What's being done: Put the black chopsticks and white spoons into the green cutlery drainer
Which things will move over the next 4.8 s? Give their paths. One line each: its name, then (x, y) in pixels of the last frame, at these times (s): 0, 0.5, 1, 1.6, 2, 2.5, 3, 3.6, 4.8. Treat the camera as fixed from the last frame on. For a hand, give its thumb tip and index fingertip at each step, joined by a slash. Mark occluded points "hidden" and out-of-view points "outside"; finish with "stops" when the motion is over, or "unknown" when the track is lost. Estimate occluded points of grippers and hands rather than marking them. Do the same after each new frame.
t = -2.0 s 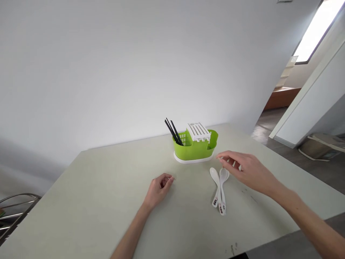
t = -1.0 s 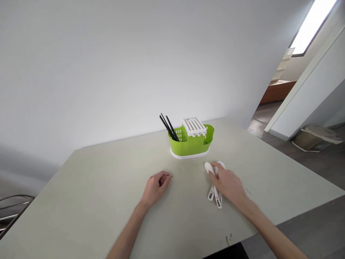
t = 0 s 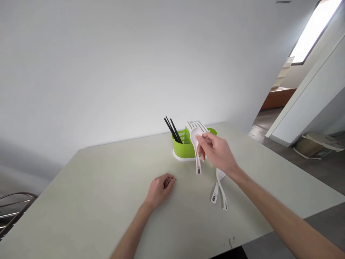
white spoon: (196, 147) (180, 132) (171, 136) stops
white spoon: (222, 191) (222, 191) (222, 191) (222, 191) (222, 191) (222, 191) (219, 178) (217, 180) (225, 168)
right hand: (196, 137)/(200, 147) (181, 125)/(183, 129) (174, 138)/(175, 138) (176, 146)/(175, 137) (204, 161)/(201, 159) (230, 171)/(231, 171) (220, 174)/(224, 172) (217, 176)/(226, 170) (223, 162)/(223, 167)

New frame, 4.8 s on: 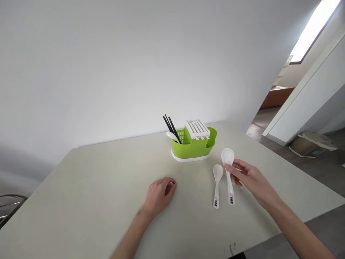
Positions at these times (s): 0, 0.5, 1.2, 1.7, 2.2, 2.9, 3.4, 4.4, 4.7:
white spoon: (229, 173) (193, 131) (174, 140) (170, 138) stops
white spoon: (217, 185) (217, 185) (217, 185) (217, 185) (218, 184) (196, 202) (203, 206) (179, 141) (180, 142)
right hand: (225, 165)/(224, 169) (193, 128)/(195, 129) (178, 141)/(179, 142) (188, 155)/(182, 150) (221, 175)/(225, 168) (193, 187)/(189, 175) (197, 176)/(192, 188) (183, 143)/(178, 141) (180, 150)/(176, 142)

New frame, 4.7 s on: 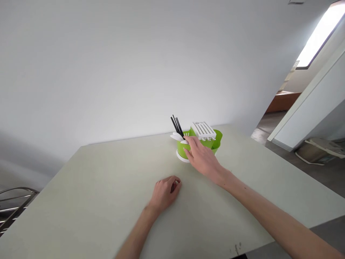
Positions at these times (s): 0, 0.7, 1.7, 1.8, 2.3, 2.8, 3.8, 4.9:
green cutlery drainer: (202, 144) (202, 144) (202, 144) (202, 144) (201, 143) (205, 143) (220, 136) (220, 136)
right hand: (187, 149)/(183, 140) (215, 172)/(211, 172) (220, 170)/(217, 162) (220, 169)/(220, 158) (207, 156)/(209, 144) (212, 152)/(215, 151) (225, 158)/(229, 150) (184, 181)/(178, 175)

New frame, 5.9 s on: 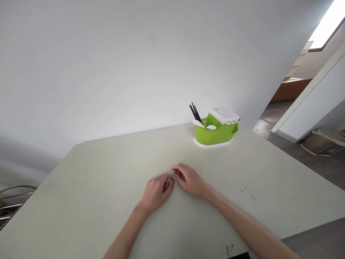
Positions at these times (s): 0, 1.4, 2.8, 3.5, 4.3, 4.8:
right hand: (177, 175)/(172, 172) (177, 175)/(172, 172) (176, 175)/(172, 173) (177, 175)/(172, 173) (180, 173)/(174, 170) (189, 164)/(184, 159)

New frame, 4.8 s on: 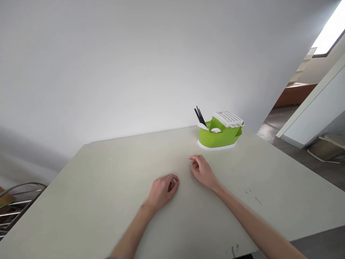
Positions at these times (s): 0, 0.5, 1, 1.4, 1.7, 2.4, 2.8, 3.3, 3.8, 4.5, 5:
green cutlery drainer: (220, 135) (220, 135) (217, 135) (212, 137) (201, 140) (181, 152) (185, 151) stops
bunch of black chopsticks: (201, 117) (201, 117) (201, 117) (201, 117) (201, 117) (201, 117) (201, 117) (201, 117) (201, 117) (176, 133) (177, 122)
left hand: (176, 183)/(177, 184) (175, 182)/(177, 184) (174, 183)/(176, 184) (174, 183)/(176, 184) (173, 183)/(175, 183) (176, 183)/(177, 184) (176, 182)/(177, 183) (176, 178)/(175, 178) (138, 133)/(138, 135) (167, 119)/(161, 120) (144, 94)/(135, 102)
right hand: (193, 166)/(188, 160) (238, 143)/(245, 137) (228, 146)/(228, 139) (222, 150)/(223, 143) (212, 153)/(211, 148) (197, 164)/(192, 159) (208, 161)/(206, 152) (212, 161)/(209, 160) stops

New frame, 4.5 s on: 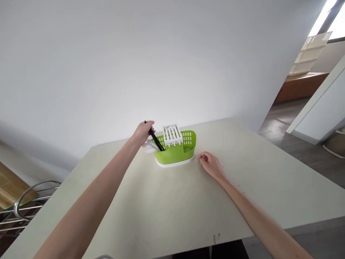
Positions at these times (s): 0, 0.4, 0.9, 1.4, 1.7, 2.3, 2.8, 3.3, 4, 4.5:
bunch of black chopsticks: (154, 136) (142, 129) (104, 163) (116, 188) (117, 188) (112, 183) (96, 201) (104, 206) stops
left hand: (157, 122)/(152, 123) (131, 103)/(124, 110) (88, 132)/(58, 158) (120, 167)/(100, 188) (122, 167)/(103, 188) (118, 161)/(102, 178) (117, 163)/(107, 169) (112, 169)/(111, 170) (123, 153)/(125, 151) (162, 151)/(157, 136)

